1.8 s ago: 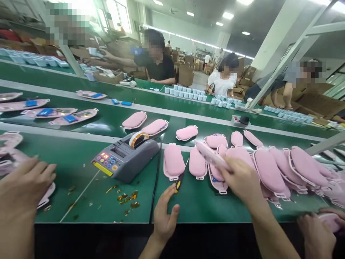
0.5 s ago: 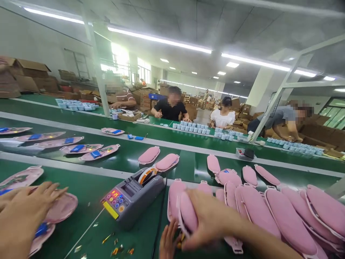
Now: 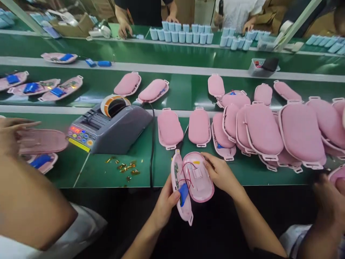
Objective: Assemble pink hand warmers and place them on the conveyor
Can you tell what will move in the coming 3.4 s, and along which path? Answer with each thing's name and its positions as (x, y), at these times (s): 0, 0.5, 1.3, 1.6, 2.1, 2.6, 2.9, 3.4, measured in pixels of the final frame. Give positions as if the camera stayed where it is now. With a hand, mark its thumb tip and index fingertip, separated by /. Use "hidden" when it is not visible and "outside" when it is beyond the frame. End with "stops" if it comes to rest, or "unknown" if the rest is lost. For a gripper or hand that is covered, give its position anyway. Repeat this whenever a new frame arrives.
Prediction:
left hand: (177, 190)/(181, 169) (175, 187)/(181, 169) (176, 188)/(181, 166) (177, 188)/(183, 166) (183, 190)/(187, 168) (167, 181)/(182, 175) (168, 183)/(181, 175) (172, 184)/(183, 171)
right hand: (204, 162)/(198, 154) (195, 168)/(187, 167) (184, 169)/(181, 169) (184, 170)/(181, 171) (183, 167)/(182, 169) (194, 180)/(189, 179) (192, 178)/(187, 179) (188, 170)/(180, 168)

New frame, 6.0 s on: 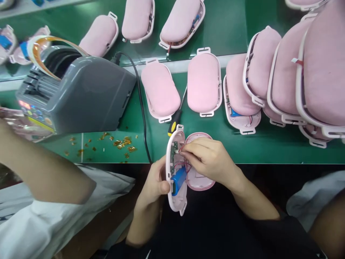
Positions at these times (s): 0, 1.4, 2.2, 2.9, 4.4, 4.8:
pink hand warmer: (186, 168) (189, 171) (198, 177) (198, 183) (197, 162) (215, 165)
left hand: (165, 189)/(184, 152) (181, 210)/(182, 163) (199, 215)/(192, 156) (201, 222)/(193, 158) unknown
right hand: (182, 152)/(180, 155) (206, 181)/(208, 149) (202, 185)/(211, 151) (209, 195)/(208, 162) (225, 174)/(227, 164) (222, 166)/(218, 164)

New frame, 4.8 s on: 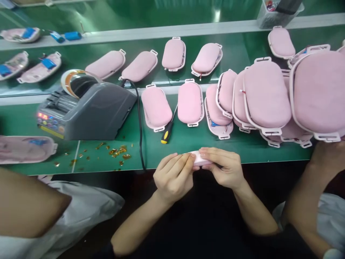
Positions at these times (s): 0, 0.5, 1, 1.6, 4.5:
pink hand warmer: (197, 159) (202, 166) (189, 169) (197, 169) (259, 53)
pink hand warmer: (207, 59) (207, 59) (207, 59) (207, 59) (135, 167)
left hand: (194, 161)/(197, 156) (203, 163)/(208, 158) (205, 164)/(202, 146) (192, 175)/(193, 167) (167, 204)/(149, 148)
right hand: (204, 160)/(198, 155) (211, 165)/(205, 157) (205, 170)/(203, 165) (205, 173)/(205, 167) (129, 196)/(139, 154)

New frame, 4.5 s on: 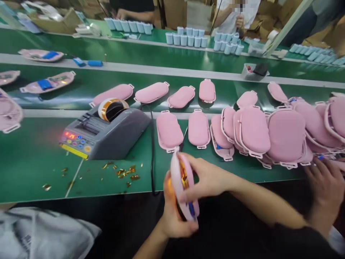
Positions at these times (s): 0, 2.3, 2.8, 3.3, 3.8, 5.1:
pink hand warmer: (184, 187) (199, 188) (199, 186) (200, 187) (204, 186) (203, 188)
left hand: (195, 225)/(172, 170) (191, 214)/(182, 184) (185, 212)/(181, 182) unknown
right hand: (175, 215)/(170, 176) (193, 172)/(195, 177) (204, 193)/(197, 194) (196, 180)/(193, 181) (197, 177)/(193, 182) (198, 176)/(195, 183)

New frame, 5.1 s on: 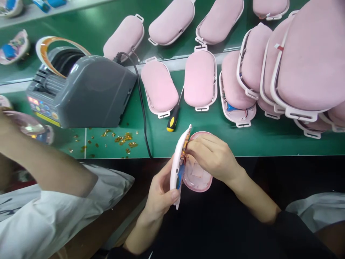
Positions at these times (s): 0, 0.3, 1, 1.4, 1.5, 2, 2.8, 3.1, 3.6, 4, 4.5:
pink hand warmer: (189, 165) (187, 162) (158, 156) (193, 165) (194, 166) (194, 174) (195, 176) (197, 175) (198, 173) (196, 172) (195, 174)
left hand: (177, 190)/(181, 155) (181, 197)/(184, 156) unknown
right hand: (191, 148)/(188, 155) (191, 138)/(184, 137) unknown

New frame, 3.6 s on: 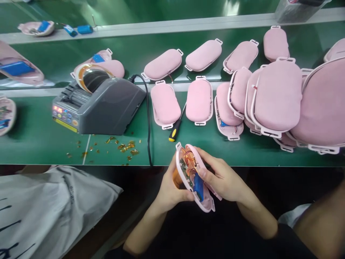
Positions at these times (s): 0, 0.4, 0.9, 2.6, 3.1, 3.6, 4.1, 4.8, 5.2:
pink hand warmer: (196, 177) (194, 176) (193, 178) hidden hidden (203, 159) (203, 145) (203, 155) (205, 163)
left hand: (194, 200)/(187, 149) (194, 197)/(186, 150) (190, 208)/(191, 156) unknown
right hand: (195, 171)/(189, 146) (193, 169)/(187, 146) (191, 176)/(185, 149) unknown

